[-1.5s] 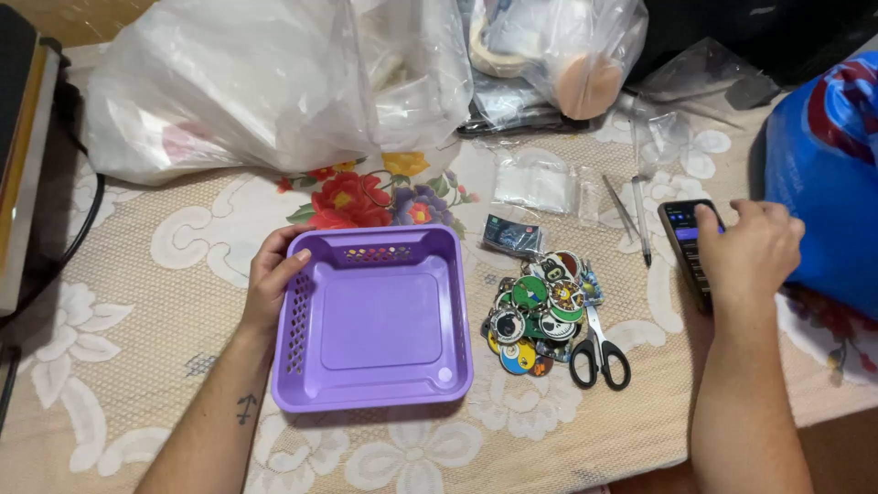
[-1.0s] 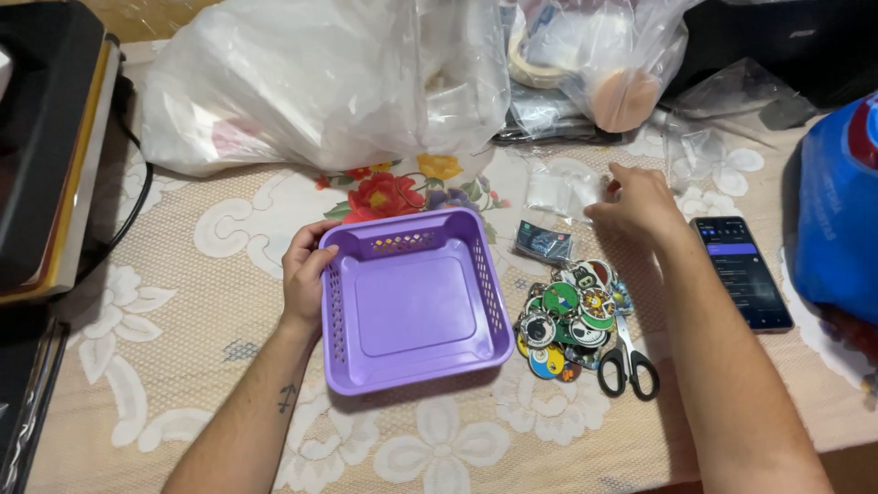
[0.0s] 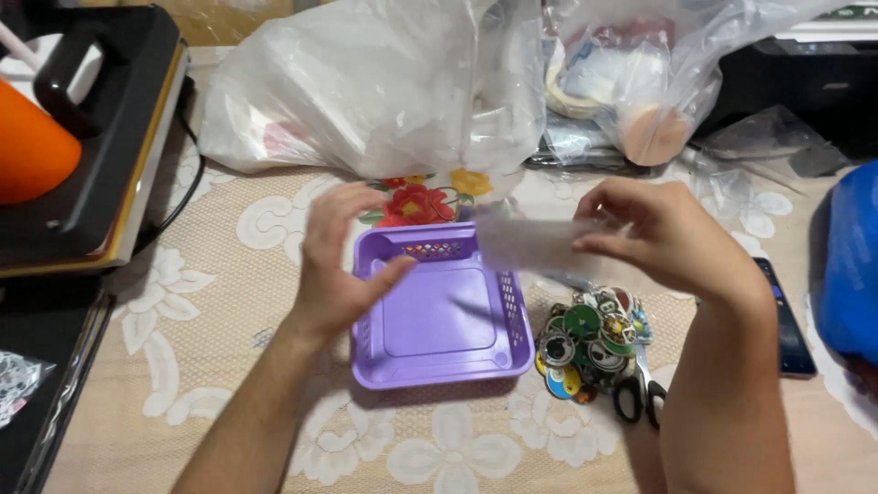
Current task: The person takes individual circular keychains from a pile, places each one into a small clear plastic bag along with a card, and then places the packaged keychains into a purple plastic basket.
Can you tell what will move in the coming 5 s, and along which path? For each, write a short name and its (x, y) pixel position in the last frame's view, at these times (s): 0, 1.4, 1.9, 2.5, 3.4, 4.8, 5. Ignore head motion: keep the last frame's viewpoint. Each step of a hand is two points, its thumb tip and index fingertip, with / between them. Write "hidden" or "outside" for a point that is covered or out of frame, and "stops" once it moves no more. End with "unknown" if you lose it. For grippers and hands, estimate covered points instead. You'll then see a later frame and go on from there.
pack of small clear bags: (535, 244) (498, 238) (512, 263) (506, 258) (511, 257) (525, 238) (519, 241)
left hand: (413, 258)/(387, 203) (480, 267)/(476, 256) (499, 283)/(467, 282) (493, 283)/(496, 267) (494, 284)/(492, 267) (486, 271)/(480, 267) (487, 269)/(486, 265)
right hand: (577, 249)/(583, 231) (652, 322)/(628, 295) (589, 290)/(585, 275) (706, 232)/(703, 211) (702, 223)/(709, 223) (643, 207)/(666, 203) (625, 224)/(653, 220)

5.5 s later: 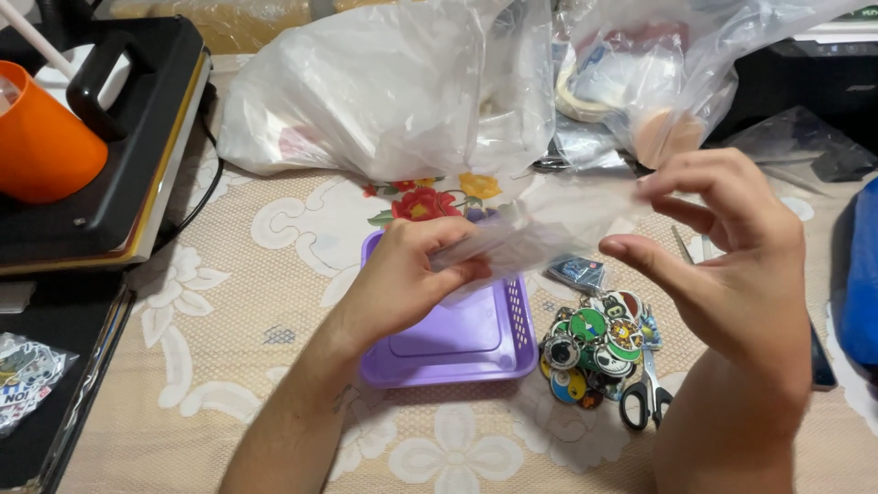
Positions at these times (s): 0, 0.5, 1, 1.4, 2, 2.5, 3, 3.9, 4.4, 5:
pack of small clear bags: (528, 236) (517, 252) (513, 279) (519, 271) (520, 270) (470, 249) (610, 211) (616, 206) stops
single small clear bag: hidden hidden hidden hidden (587, 248) (729, 193) (800, 227) hidden hidden hidden
stack of printed cards: (576, 272) (576, 272) (576, 272) (576, 272) (576, 272) (576, 272) (576, 272) (576, 272) (591, 273) (591, 261)
left hand: (488, 269)/(492, 258) (496, 290)/(506, 250) (482, 306)/(512, 280) (485, 303)/(510, 279) (480, 297)/(498, 277) (476, 258)/(464, 231) (608, 218)/(614, 193) (532, 261)/(569, 271) (575, 288)/(580, 254) (586, 281)/(580, 253)
right hand: (607, 248)/(638, 195) (611, 224)/(643, 222) (612, 310)/(562, 289) (567, 288)/(550, 244) (578, 256)/(567, 249) (812, 171)/(796, 192) outside/(876, 210) (608, 268)/(627, 276) (600, 275)/(621, 256) (599, 267)/(611, 260)

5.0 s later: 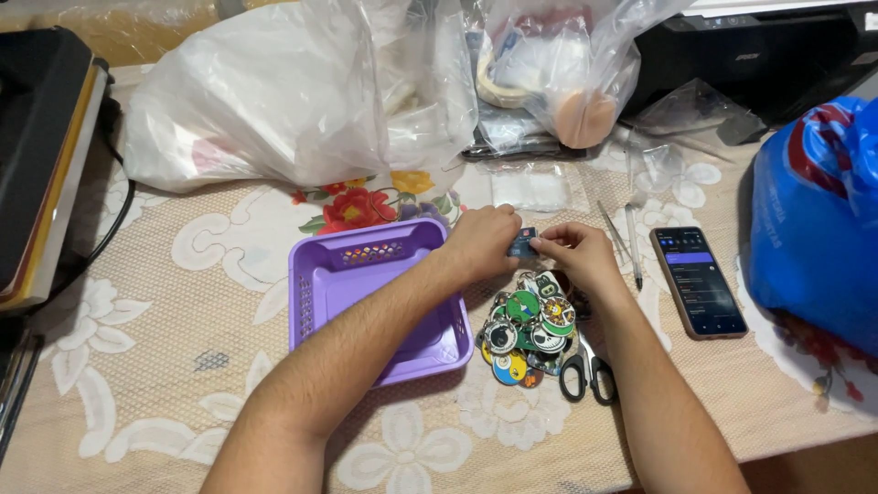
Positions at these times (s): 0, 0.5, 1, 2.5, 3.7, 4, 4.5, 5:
single small clear bag: hidden hidden hidden hidden hidden hidden (443, 324) (434, 340)
stack of printed cards: (521, 244) (525, 240) (534, 230) (514, 284) (516, 274) (507, 276) stops
dark card with white back: hidden hidden hidden hidden (593, 216) (605, 206) (525, 293) (520, 345)
left hand: (518, 264)/(510, 237) (520, 260)/(512, 230) (527, 252)/(531, 195) (529, 299)/(533, 283) (525, 293)/(514, 275) (530, 268)/(522, 240) (439, 319)/(434, 269) (432, 352)/(431, 342)
right hand: (528, 249)/(541, 241) (537, 240)/(544, 240) (547, 233)/(553, 219) (549, 279)/(524, 267) (614, 211)/(623, 210) (623, 201)/(627, 200) (554, 298)/(557, 293) (542, 348)/(552, 345)

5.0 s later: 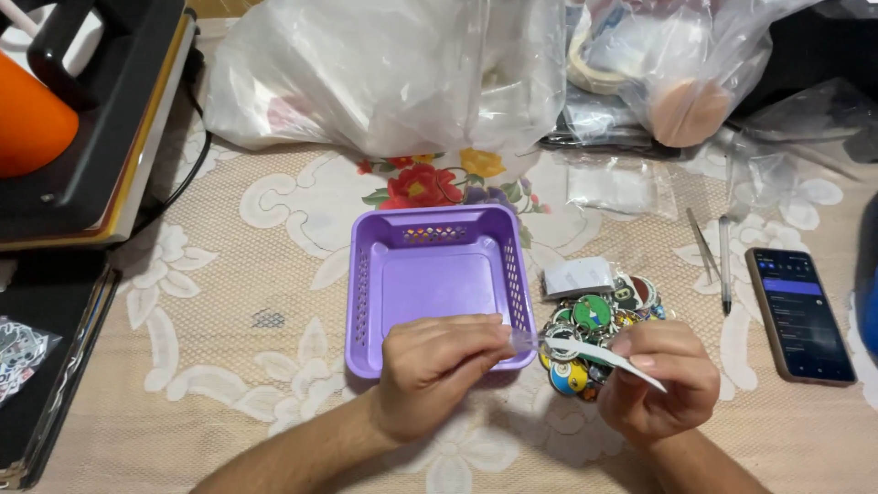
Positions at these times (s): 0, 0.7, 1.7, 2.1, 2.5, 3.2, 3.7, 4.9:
single small clear bag: (510, 339) (516, 339) (514, 349) (519, 351) (522, 357) (506, 352) (497, 360) (508, 323)
dark card with white back: (604, 358) (598, 332) (583, 357) (578, 356) (579, 359) (600, 327) (552, 358) (625, 340)
left hand: (506, 351)/(507, 341) (503, 342)/(503, 328) (509, 356)/(512, 342) (512, 356)/(516, 341) (518, 358)/(525, 343) (516, 347)/(531, 345) (507, 331)/(504, 317) (500, 329)/(501, 316)
right hand: (630, 366)/(642, 365) (656, 398)/(651, 329) (617, 356)/(647, 349) (622, 348)/(635, 347) (629, 345)/(634, 342) (633, 331)/(666, 300) (568, 348)/(556, 338) (651, 335)/(652, 321)

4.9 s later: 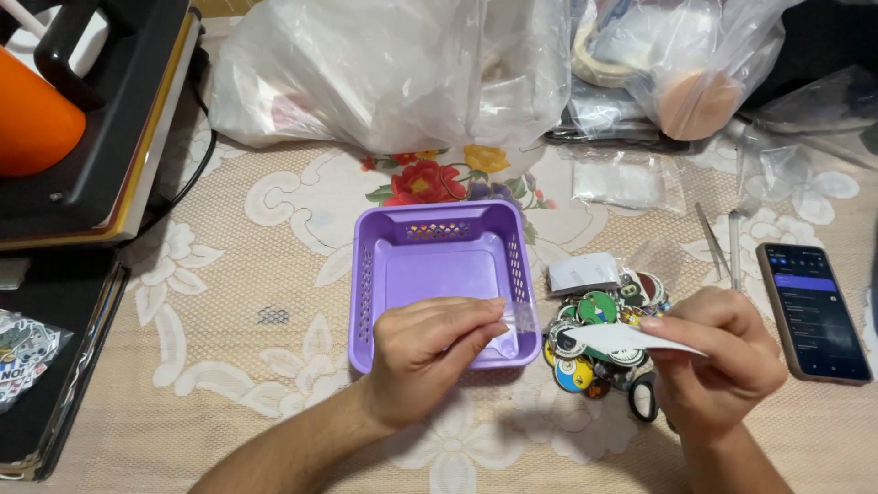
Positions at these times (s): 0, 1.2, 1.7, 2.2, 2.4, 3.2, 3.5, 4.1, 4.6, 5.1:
single small clear bag: (508, 322) (515, 347) (508, 366) (493, 352) (495, 354) (501, 377) (500, 381) (479, 341) (498, 357) (500, 361)
dark card with white back: (628, 339) (543, 348) (511, 365) (492, 351) (494, 352) (501, 377) (500, 380) (469, 338) hidden hidden
round green keychain: (597, 307) (597, 307) (597, 307) (597, 307) (599, 310) (594, 266) (588, 262) (566, 352) (554, 378) (577, 375)
left hand: (499, 329)/(501, 315) (519, 344)/(527, 332) (536, 415)/(545, 339) (531, 378)/(527, 344) (534, 382)/(521, 347) (534, 402)/(540, 376) (546, 423)/(522, 375) (500, 282)/(472, 287) (509, 283)/(485, 304) (511, 290)/(477, 318)
right hand: (655, 335)/(656, 320) (538, 362)/(561, 341) (557, 378)/(534, 364) (618, 274)/(617, 262) (593, 312)/(580, 299) (603, 259)/(602, 260) (589, 278)/(603, 252) (563, 351)/(575, 301) (574, 366)/(597, 325) (592, 361)/(614, 320)

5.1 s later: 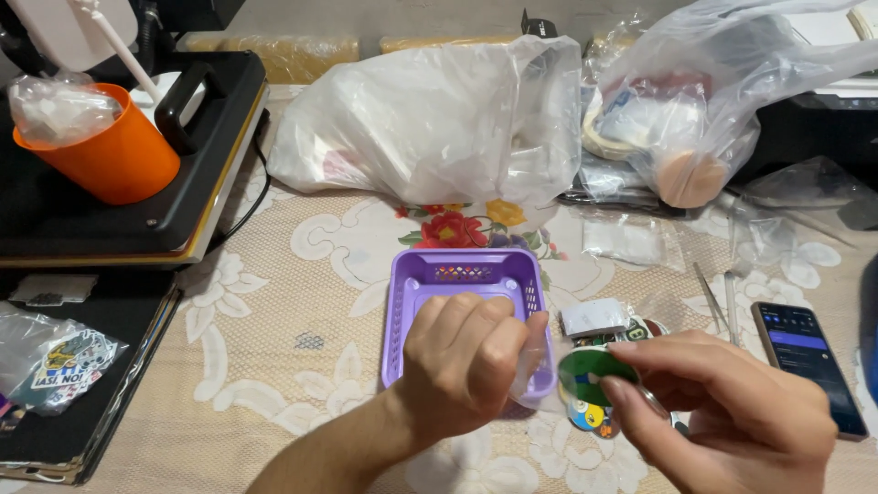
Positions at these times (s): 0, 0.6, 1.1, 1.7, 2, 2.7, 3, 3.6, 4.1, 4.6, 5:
single small clear bag: (532, 373) (538, 384) (541, 381) (548, 416) (552, 431) (549, 398) (547, 395) (553, 386) (567, 381) (559, 356) (563, 321)
dark card with white back: hidden hidden (536, 377) (546, 414) (544, 410) (539, 400) (537, 394) (550, 394) (564, 399) (555, 368) (567, 336)
round green keychain: (597, 375) (567, 380) (694, 377) (611, 433) (587, 421) (586, 392) (585, 391) (555, 373) hidden hidden hidden
left hand: (541, 317)/(515, 337) (559, 342)/(531, 338) (578, 427)/(580, 348) (593, 451)/(582, 383) (592, 446)/(586, 378) (581, 422)/(579, 364) (589, 414)/(578, 363) (590, 409)/(588, 376) (570, 385)/(606, 347) (536, 306)/(570, 313) (569, 356)/(553, 286)
right hand: (605, 383)/(623, 348) (575, 392)/(593, 356) (705, 409)/(704, 359) (670, 476)/(616, 443) (625, 443)/(576, 424) (629, 429)/(598, 407) (637, 448)/(600, 405) (588, 403)/(591, 365) (615, 366)/(628, 341) (582, 345)/(596, 308) (597, 306)/(589, 305)

